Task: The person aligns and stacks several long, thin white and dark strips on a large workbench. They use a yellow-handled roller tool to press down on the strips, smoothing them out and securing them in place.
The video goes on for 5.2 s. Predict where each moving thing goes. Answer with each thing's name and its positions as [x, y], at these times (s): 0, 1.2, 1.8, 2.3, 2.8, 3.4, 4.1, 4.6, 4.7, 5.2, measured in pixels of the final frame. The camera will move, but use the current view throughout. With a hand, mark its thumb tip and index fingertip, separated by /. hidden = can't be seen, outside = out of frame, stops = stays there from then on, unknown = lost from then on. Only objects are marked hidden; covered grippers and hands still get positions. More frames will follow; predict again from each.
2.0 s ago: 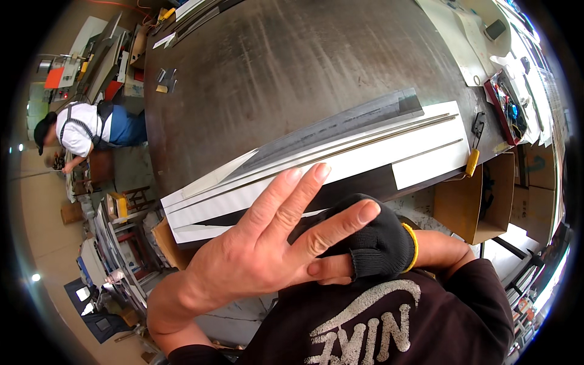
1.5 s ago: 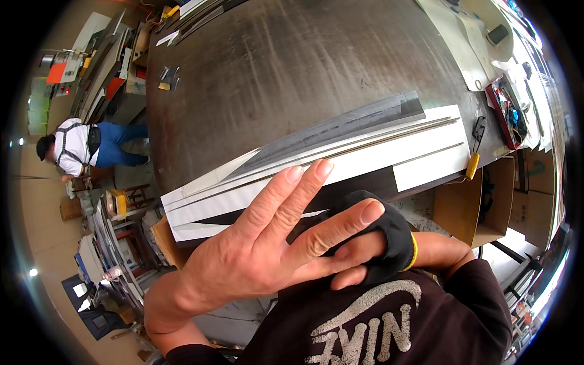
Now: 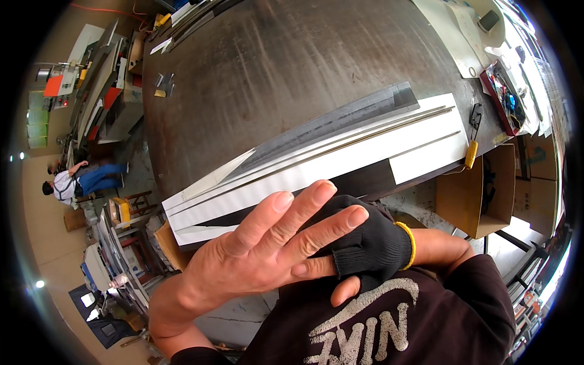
left hand: [267, 215]/[368, 234] [258, 220]/[257, 204] [272, 234]/[272, 213] [280, 230]/[279, 207] [280, 230]/[278, 205] [265, 227]/[302, 220] [308, 244]/[307, 233] [314, 239]/[307, 230] [312, 237]/[305, 228] [292, 228]/[309, 217]
right hand: [336, 304]/[301, 271] [400, 168]/[401, 172] [376, 223]/[373, 211] [353, 223]/[347, 215] [356, 221]/[351, 214] [394, 223]/[389, 217] [301, 243]/[312, 227] [303, 241]/[318, 227] [301, 234]/[310, 225] [395, 208]/[397, 211]

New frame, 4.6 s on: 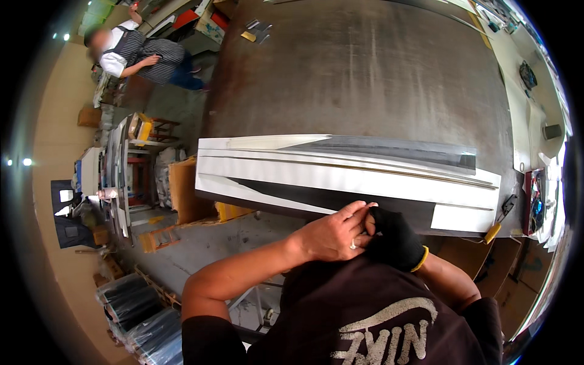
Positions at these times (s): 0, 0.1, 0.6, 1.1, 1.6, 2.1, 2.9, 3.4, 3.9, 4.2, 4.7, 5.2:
dark tapered film strip with thin edge trim: [333, 199] [333, 199] [333, 199] [333, 199] [333, 199] [333, 199] [334, 204] [352, 202] [346, 193] [344, 195] [345, 196] [361, 202]
left hand: [362, 244]/[361, 233] [363, 241]/[362, 230] [352, 225]/[376, 222] [350, 230]/[373, 215] [349, 223]/[352, 210] [329, 221]/[337, 200] [305, 197]/[301, 196] [292, 188]/[297, 198] [302, 192]/[304, 202] [299, 200]/[298, 207] [284, 199]/[285, 196] [286, 198]/[284, 197]
right hand: [356, 241]/[375, 235] [359, 235]/[371, 230] [416, 247]/[416, 250] [388, 240]/[386, 239] [391, 249]/[392, 249] [450, 213]/[451, 205] [463, 213]/[464, 214] [470, 220]/[473, 220] [456, 220]/[457, 217] [454, 219]/[456, 214] [333, 211]/[334, 204] [320, 208]/[323, 203]

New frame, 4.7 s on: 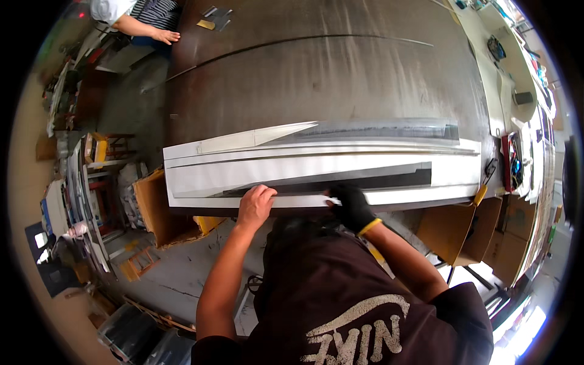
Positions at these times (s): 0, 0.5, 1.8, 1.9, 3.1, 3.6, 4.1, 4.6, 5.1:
dark tapered film strip with thin edge trim: [333, 182] [348, 184] [317, 186] [313, 186] [335, 181] stops
left hand: [272, 199]/[273, 194] [274, 197]/[272, 196] [260, 196]/[260, 196] [250, 196]/[249, 196] [199, 214]/[196, 199] [195, 213]/[193, 199] stops
right hand: [329, 202]/[329, 194] [313, 201]/[314, 195] [352, 193]/[352, 190] [353, 193]/[353, 189] [388, 213]/[391, 202] [383, 214]/[385, 203] [379, 208]/[391, 191] [380, 206]/[392, 186] [380, 206]/[392, 185]

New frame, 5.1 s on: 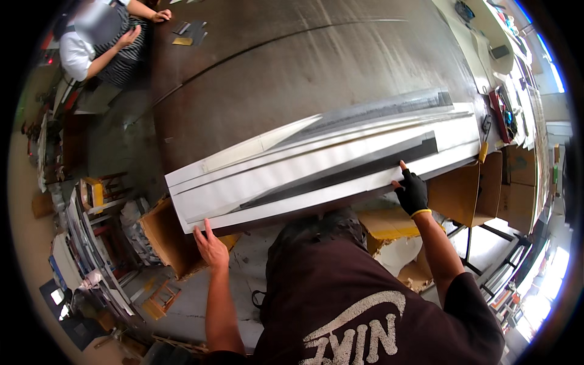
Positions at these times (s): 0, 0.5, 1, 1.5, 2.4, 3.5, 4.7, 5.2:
yellow-handled roller tool: [485, 140] [485, 140] [485, 140] [485, 140] [485, 140] [485, 140] [463, 145] [338, 213]
left hand: [211, 236]/[205, 220] [213, 233]/[200, 221] [289, 216]/[283, 194] [286, 217]/[276, 199] [287, 213]/[276, 197] [283, 214]/[272, 197] [284, 218]/[274, 201] [284, 213]/[278, 194]
right hand: [395, 184]/[402, 161] [394, 183]/[401, 161] [391, 186]/[399, 163] [384, 186]/[392, 165] [386, 177]/[389, 162] [399, 176]/[402, 159] [452, 160]/[453, 159] [339, 229]/[348, 224]

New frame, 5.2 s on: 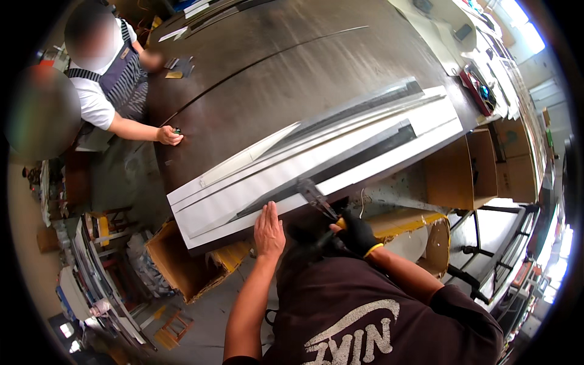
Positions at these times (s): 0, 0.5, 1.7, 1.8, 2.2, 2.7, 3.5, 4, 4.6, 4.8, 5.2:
yellow-handled roller tool: [327, 208] [364, 186] [218, 241] [191, 251] [202, 260] [271, 240] [311, 232] [374, 205] [458, 130] [465, 131] [463, 118]
left hand: [280, 221]/[271, 203] [275, 224]/[267, 206] [219, 268]/[205, 253] [199, 280]/[192, 264] [172, 291]/[168, 283] [163, 296]/[177, 284] [165, 294]/[175, 277] [186, 277]/[185, 255] [298, 224]/[277, 206] [301, 209]/[280, 197] [295, 199]/[274, 200]
right hand: [332, 226]/[341, 220] [363, 202]/[369, 202] [237, 256]/[243, 249] [212, 261]/[215, 252] [230, 266]/[234, 255] [295, 255]/[303, 249] [326, 247]/[333, 247] [374, 223]/[378, 221] [450, 144]/[453, 147] [458, 137]/[456, 140] [456, 126]/[461, 125]

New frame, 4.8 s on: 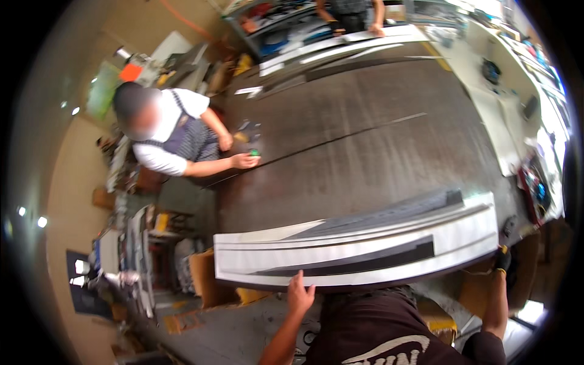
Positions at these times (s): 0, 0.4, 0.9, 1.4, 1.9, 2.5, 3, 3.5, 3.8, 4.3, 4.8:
yellow-handled roller tool: [506, 240] [510, 224] [504, 229] stops
left hand: [312, 287]/[298, 273] [312, 277]/[295, 271] [292, 280]/[283, 263] [236, 262]/[252, 239] [227, 247]/[235, 231] [220, 236]/[215, 222] [218, 235]/[200, 220] [218, 237]/[199, 222] [217, 236]/[195, 223] [219, 246]/[220, 229] [271, 274]/[263, 260]
right hand: [498, 245]/[496, 247] [501, 231]/[508, 229] [445, 241]/[449, 225] [398, 267]/[396, 251] [363, 276]/[362, 260] [364, 276]/[365, 260] [365, 275]/[365, 258] [364, 275]/[365, 260] [364, 276]/[365, 260] [368, 278]/[369, 261] [372, 276]/[372, 260]

